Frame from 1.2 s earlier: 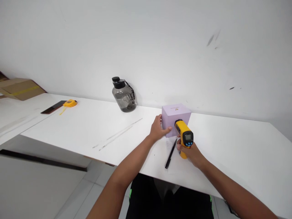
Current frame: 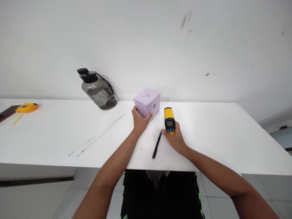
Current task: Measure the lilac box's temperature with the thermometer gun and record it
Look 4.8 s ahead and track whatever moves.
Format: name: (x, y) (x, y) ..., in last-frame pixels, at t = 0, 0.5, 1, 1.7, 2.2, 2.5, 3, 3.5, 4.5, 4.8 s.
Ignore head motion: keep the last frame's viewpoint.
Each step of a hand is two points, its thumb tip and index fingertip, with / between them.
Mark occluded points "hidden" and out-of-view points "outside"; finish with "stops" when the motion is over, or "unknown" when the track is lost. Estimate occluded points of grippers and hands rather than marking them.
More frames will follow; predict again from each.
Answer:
yellow thermometer gun: (169, 121) (168, 118) (174, 115) (172, 117) (172, 118) (174, 120) stops
black pen: (157, 144) (157, 144) (157, 144) (157, 144) (157, 144) (157, 144) (158, 124) (168, 147) (165, 141) (165, 140)
right hand: (162, 130)/(170, 122) (161, 129)/(167, 119) (170, 121)/(177, 112) (175, 124)/(176, 117) (174, 124)/(175, 115) (165, 136)/(158, 134) (166, 129)/(166, 130) (155, 141)/(151, 139) (153, 142)/(158, 149) (153, 140)/(159, 148)

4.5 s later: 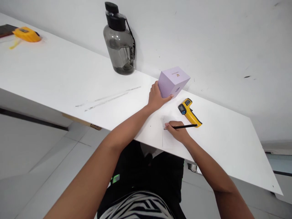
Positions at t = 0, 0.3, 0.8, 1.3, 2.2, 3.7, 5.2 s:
black pen: (181, 127) (181, 127) (180, 126) (181, 126) (180, 125) (177, 110) (191, 111)
left hand: (174, 97)/(161, 80) (173, 97)/(161, 80) (174, 97)/(161, 80) (173, 97)/(161, 80) (173, 97)/(161, 80) (172, 99)/(159, 76) (170, 97)/(156, 76)
right hand: (165, 123)/(166, 132) (165, 122)/(167, 131) (164, 123)/(168, 132) (166, 121)/(170, 131) (166, 122)/(171, 130) (175, 113)/(175, 113) (182, 111)/(180, 109)

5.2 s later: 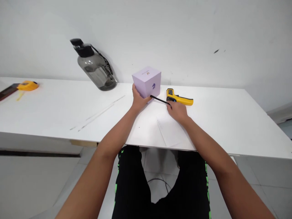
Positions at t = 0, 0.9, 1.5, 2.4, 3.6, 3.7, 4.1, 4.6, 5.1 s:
lilac box: (147, 83) (145, 85) (146, 87) (151, 87) stops
yellow thermometer gun: (177, 98) (172, 97) (167, 97) (162, 100) (163, 100) (163, 100) (163, 99) (167, 97) (171, 95)
black pen: (161, 100) (160, 107) stops
left hand: (152, 96)/(134, 81) (147, 89)/(133, 83) (145, 88)/(137, 84) (151, 94)/(139, 83) stops
right hand: (168, 105)/(167, 103) (173, 102)/(177, 95) (171, 96)/(163, 102) (166, 100)/(160, 103) (168, 99)/(160, 102) (168, 99)/(160, 102) (169, 98)/(161, 102) (167, 99)/(163, 100) (165, 101)/(169, 94)

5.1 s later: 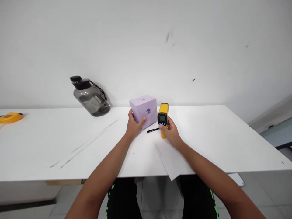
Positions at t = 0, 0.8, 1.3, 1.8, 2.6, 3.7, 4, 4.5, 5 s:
yellow thermometer gun: (163, 118) (160, 119) (158, 119) (170, 114) (168, 117) stops
right hand: (157, 124)/(161, 116) (159, 124)/(160, 118) (159, 124)/(160, 118) (168, 119)/(173, 111) (168, 121)/(171, 114) (169, 120)/(171, 115) (169, 120)/(171, 115) (169, 121)/(171, 115) (158, 131)/(157, 129)

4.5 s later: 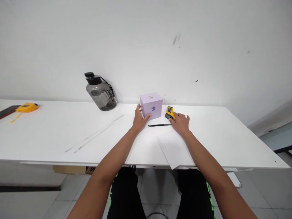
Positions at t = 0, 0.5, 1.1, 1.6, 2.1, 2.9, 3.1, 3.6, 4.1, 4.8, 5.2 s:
black pen: (160, 125) (158, 126) (162, 119) (168, 132) (173, 127) (170, 132) stops
white sheet of paper: (173, 151) (173, 151) (166, 142) stops
left hand: (151, 114)/(139, 103) (153, 115)/(138, 103) (159, 119)/(145, 103) (158, 127)/(145, 105) (157, 128)/(144, 107) (158, 128)/(142, 107) (158, 128)/(142, 107) (159, 128)/(143, 107) (158, 127)/(143, 107) (157, 126)/(143, 107) (157, 124)/(143, 106)
right hand: (171, 118)/(173, 113) (160, 127)/(159, 125) (165, 118)/(163, 119) (165, 122)/(171, 127) (169, 117)/(162, 118) (158, 131)/(163, 140) (158, 132)/(162, 140) (158, 134)/(163, 142) (159, 132)/(163, 140) stops

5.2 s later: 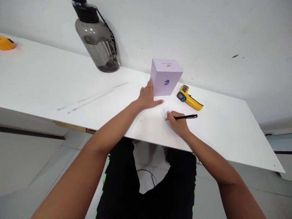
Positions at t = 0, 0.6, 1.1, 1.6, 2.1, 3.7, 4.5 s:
yellow thermometer gun: (188, 99) (188, 99) (188, 99) (188, 99) (185, 95) (189, 97) (194, 93)
black pen: (182, 117) (182, 117) (185, 121) (179, 118) (170, 118) stops
left hand: (165, 102)/(152, 76) (164, 101)/(152, 77) (161, 95)/(151, 76) (158, 93)/(149, 77) (158, 89)/(139, 73) unknown
right hand: (167, 112)/(168, 122) (167, 111)/(169, 121) (170, 110)/(169, 118) (172, 108)/(170, 104) (184, 103)/(189, 96) (183, 101)/(189, 99) (190, 98)/(190, 96)

